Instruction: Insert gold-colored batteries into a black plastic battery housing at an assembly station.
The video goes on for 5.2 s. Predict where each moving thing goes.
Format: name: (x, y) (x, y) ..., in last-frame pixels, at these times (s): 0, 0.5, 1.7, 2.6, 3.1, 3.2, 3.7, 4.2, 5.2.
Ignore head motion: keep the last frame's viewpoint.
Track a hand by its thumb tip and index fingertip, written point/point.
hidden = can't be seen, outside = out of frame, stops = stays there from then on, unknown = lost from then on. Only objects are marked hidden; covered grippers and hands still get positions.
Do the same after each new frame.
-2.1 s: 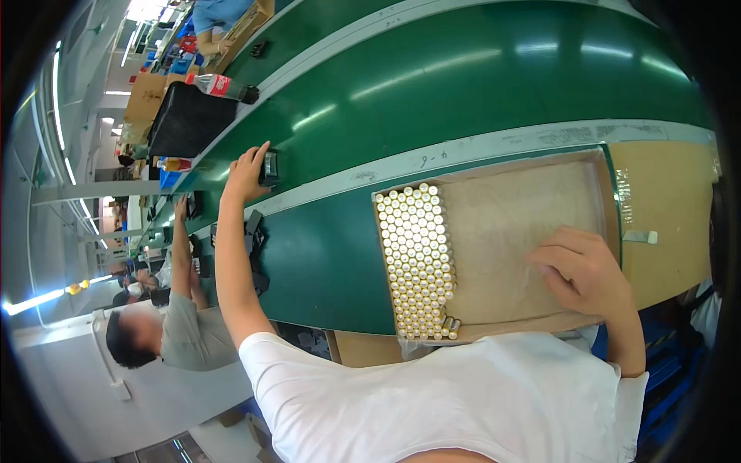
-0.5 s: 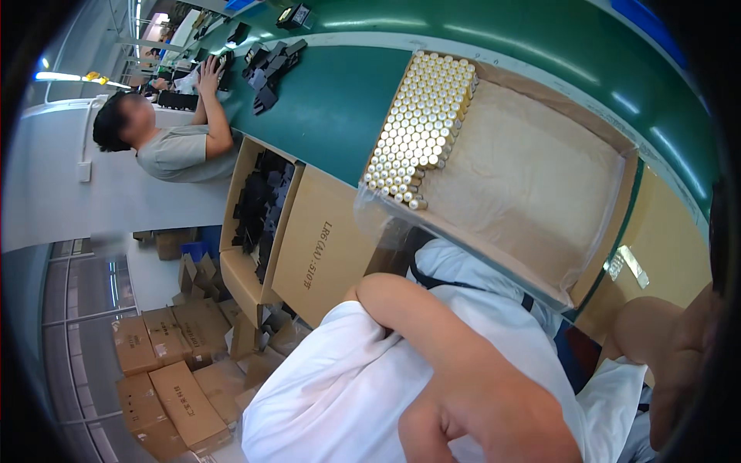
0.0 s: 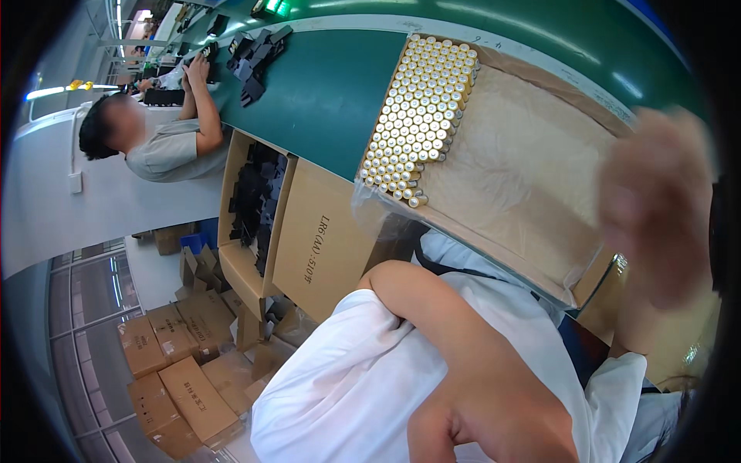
bunch of gold batteries: hidden hidden (447, 153) (460, 162) (487, 163) (499, 166) (656, 244) (663, 243) (689, 163)
gold battery: hidden hidden hidden (440, 177) (486, 227) stops
left hand: outside (370, 455)/outside (166, 309)/(146, 319) (258, 189)/(256, 183) (349, 141)/(357, 127) (410, 113)/(427, 97) unknown
right hand: (591, 165)/(567, 144) (447, 192)/(429, 182) (435, 147)/(473, 155) (447, 168)/(451, 169) (497, 167)/(490, 148) (507, 178)/(498, 153) (647, 248)/(657, 229) (657, 246)/(664, 230) (686, 164)/(687, 151)

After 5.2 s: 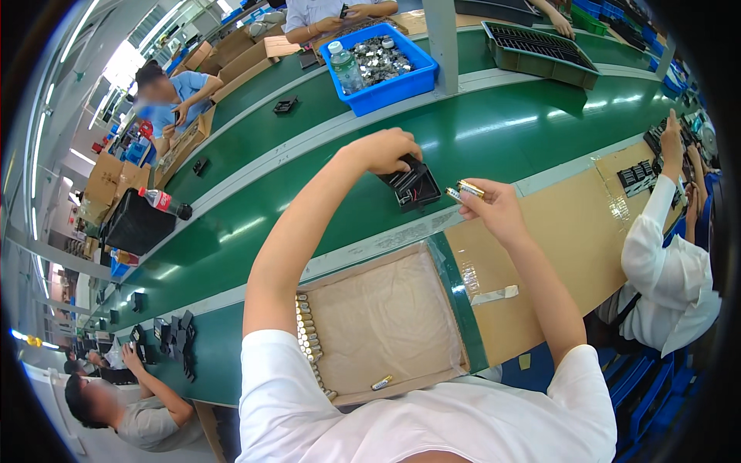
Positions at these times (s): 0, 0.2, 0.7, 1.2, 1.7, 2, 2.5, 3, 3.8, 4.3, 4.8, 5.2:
black plastic battery housing: (412, 183) (398, 185) (370, 199) (344, 207) (320, 221) (306, 227) (284, 237) (259, 244) (241, 255) (232, 259) (227, 259) (216, 264)
bunch of gold batteries: (465, 191) (451, 186) (386, 166) (368, 177) (332, 199) (319, 210) (316, 199) (285, 221) (259, 232) (242, 235) (229, 243) (222, 257)
left hand: (404, 166)/(413, 160) (384, 171)/(381, 165) (364, 188)/(357, 191) (352, 195)/(335, 170) (328, 227)/(330, 197) (321, 231)/(322, 198) (299, 238)/(297, 206) (289, 243)/(273, 212) (263, 253)/(246, 227) (250, 250)/(237, 229) (238, 250)/(227, 233) (235, 268)/(216, 241)
right hand: (463, 197)/(459, 185) (446, 193)/(443, 181) (390, 170)/(378, 164) (377, 180)/(363, 179) (340, 193)/(326, 199) (323, 205)/(308, 209) (318, 208)/(315, 203) (287, 227)/(288, 221) (261, 237)/(257, 229) (245, 238)/(244, 231) (226, 238)/(228, 233) (222, 253)/(226, 247)

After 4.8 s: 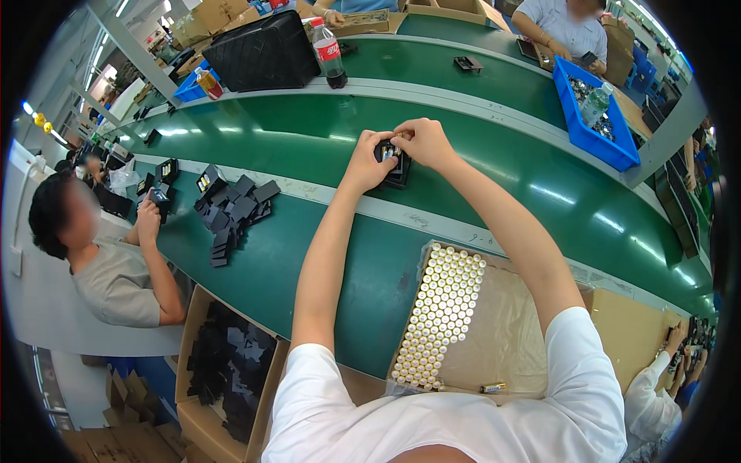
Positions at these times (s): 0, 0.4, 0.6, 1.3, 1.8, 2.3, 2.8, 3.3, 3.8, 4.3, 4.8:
black plastic battery housing: (393, 163) (368, 158) (358, 153) (335, 155) (325, 160) (321, 186) (306, 168) (292, 150) stops
bunch of gold batteries: (394, 147) (368, 154) (357, 151) hidden hidden hidden hidden hidden hidden hidden hidden
gold battery: (493, 388) (493, 388) (493, 388) (493, 386) (461, 373) hidden hidden hidden hidden hidden hidden
bunch of gold batteries: hidden hidden hidden hidden hidden (447, 378) (450, 378) (514, 358) (684, 256) (669, 235) (638, 197)
left hand: (395, 161)/(393, 135) (375, 175)/(372, 133) (365, 178)/(362, 131) (354, 123)/(346, 89) (359, 118)/(362, 95) (376, 130)/(375, 102) (374, 130)/(380, 103) (506, 365)/(528, 318) (672, 236)/(672, 224) (675, 213)/(664, 213) (637, 169)/(629, 178)
right hand: (397, 139)/(400, 136) (374, 151)/(380, 147) (364, 161)/(371, 158) (504, 387)/(500, 379) (462, 384)/(464, 380) (448, 387)/(444, 380) (456, 385)/(446, 378) (524, 363)/(523, 358) (674, 256)/(687, 232) (669, 233)/(670, 200) (608, 350)/(610, 326)

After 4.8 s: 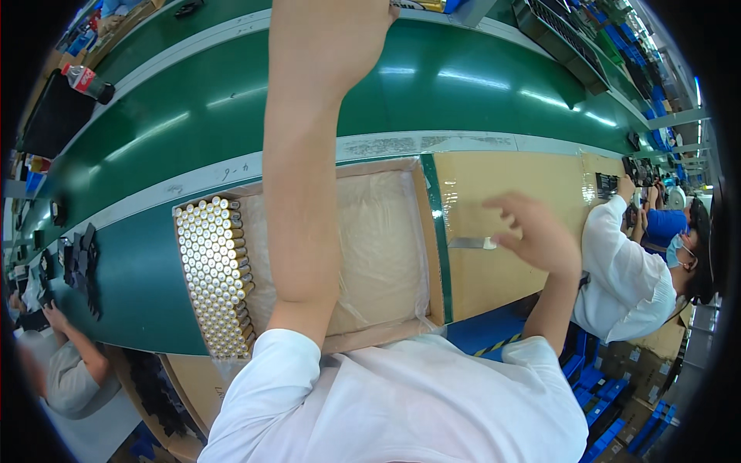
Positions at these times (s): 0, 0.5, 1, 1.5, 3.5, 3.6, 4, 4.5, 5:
bunch of gold batteries: (417, 5) (418, 1) (455, 24) (536, 50) (491, 67) (488, 66) (477, 69) (493, 38) (520, 43)
small shiny strip: (474, 243) (442, 220) (434, 199) stops
left hand: outside outside outside (493, 14)/(505, 4) (388, 166)/(439, 66) (386, 166)/(437, 67) (367, 150)/(402, 62) (443, 12)/outside (489, 113)/(516, 13)
right hand: (495, 232)/(481, 200) (454, 226)/(457, 233) (441, 198)/(448, 197) (577, 76)/outside (436, 88)/(414, 90) (432, 89)/(411, 89) (416, 95)/(397, 92) (439, 20)/(397, 27) (528, 0)/(484, 43)

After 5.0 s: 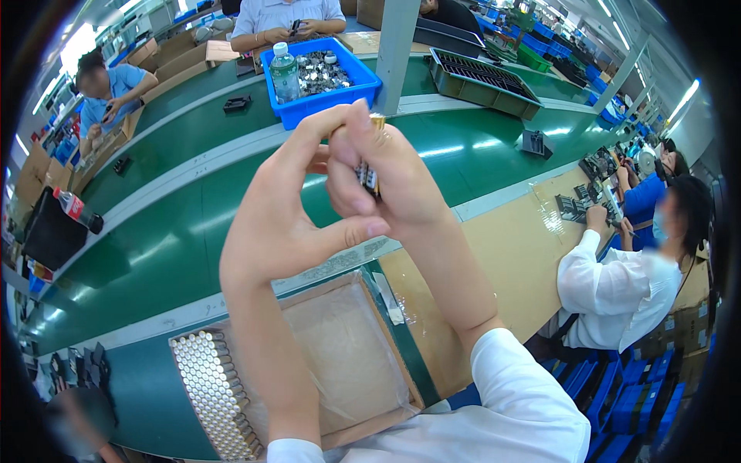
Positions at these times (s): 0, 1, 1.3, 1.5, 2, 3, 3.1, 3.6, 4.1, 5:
black plastic battery housing: (535, 144) (535, 144) (535, 144) (535, 144) (497, 151) (426, 114) (414, 116) (354, 134) (332, 144) (328, 147)
bunch of gold batteries: (370, 156) (329, 162) (351, 152) (452, 111) hidden hidden hidden hidden hidden hidden
left hand: (377, 226)/(366, 123) (340, 206)/(334, 121) (359, 198)/(320, 108) (380, 180)/(339, 116) (468, 185)/(465, 181) (405, 112)/(406, 109) (388, 117)/(390, 113) (326, 134)/(340, 145) (303, 139)/(312, 165) (303, 146)/(299, 168)
right hand: (361, 110)/(343, 173) (299, 145)/(298, 172) (322, 141)/(315, 148) (431, 101)/(422, 101) (515, 160)/(523, 147) (444, 141)/(440, 155) (425, 140)/(419, 152) (363, 167)/(350, 162) (343, 180)/(328, 172) (324, 189)/(320, 174)

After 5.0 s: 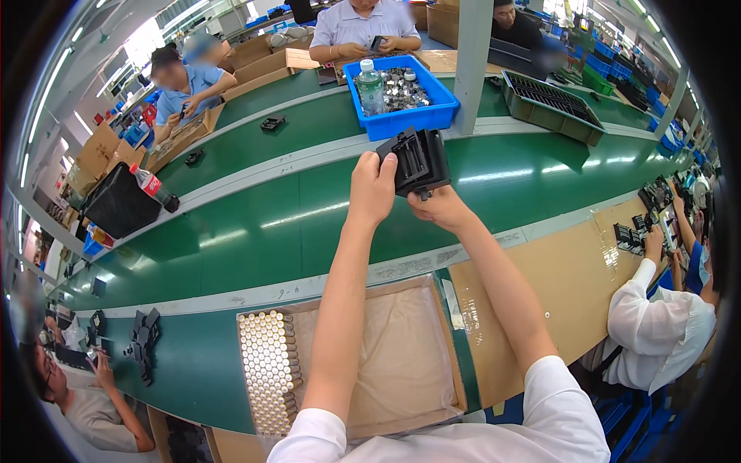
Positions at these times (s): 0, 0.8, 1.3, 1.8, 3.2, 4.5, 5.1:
black plastic battery housing: (416, 161) (396, 161) (397, 176) (379, 201) (290, 221) (235, 236) (215, 243)
bunch of gold batteries: hidden (419, 180) (453, 171) (416, 185) (309, 211) (260, 222) (241, 224)
left hand: (390, 158)/(385, 177) (377, 152)/(395, 152) (386, 161)/(379, 162) (382, 219)/(363, 181) (313, 232)/(296, 203) (257, 249)/(246, 218) (239, 252)/(227, 223)
right hand: (406, 198)/(403, 184) (412, 186)/(412, 191) (441, 158)/(436, 161) (402, 180)/(402, 181) (308, 219)/(305, 210) (264, 231)/(259, 212) (230, 207)/(234, 205)

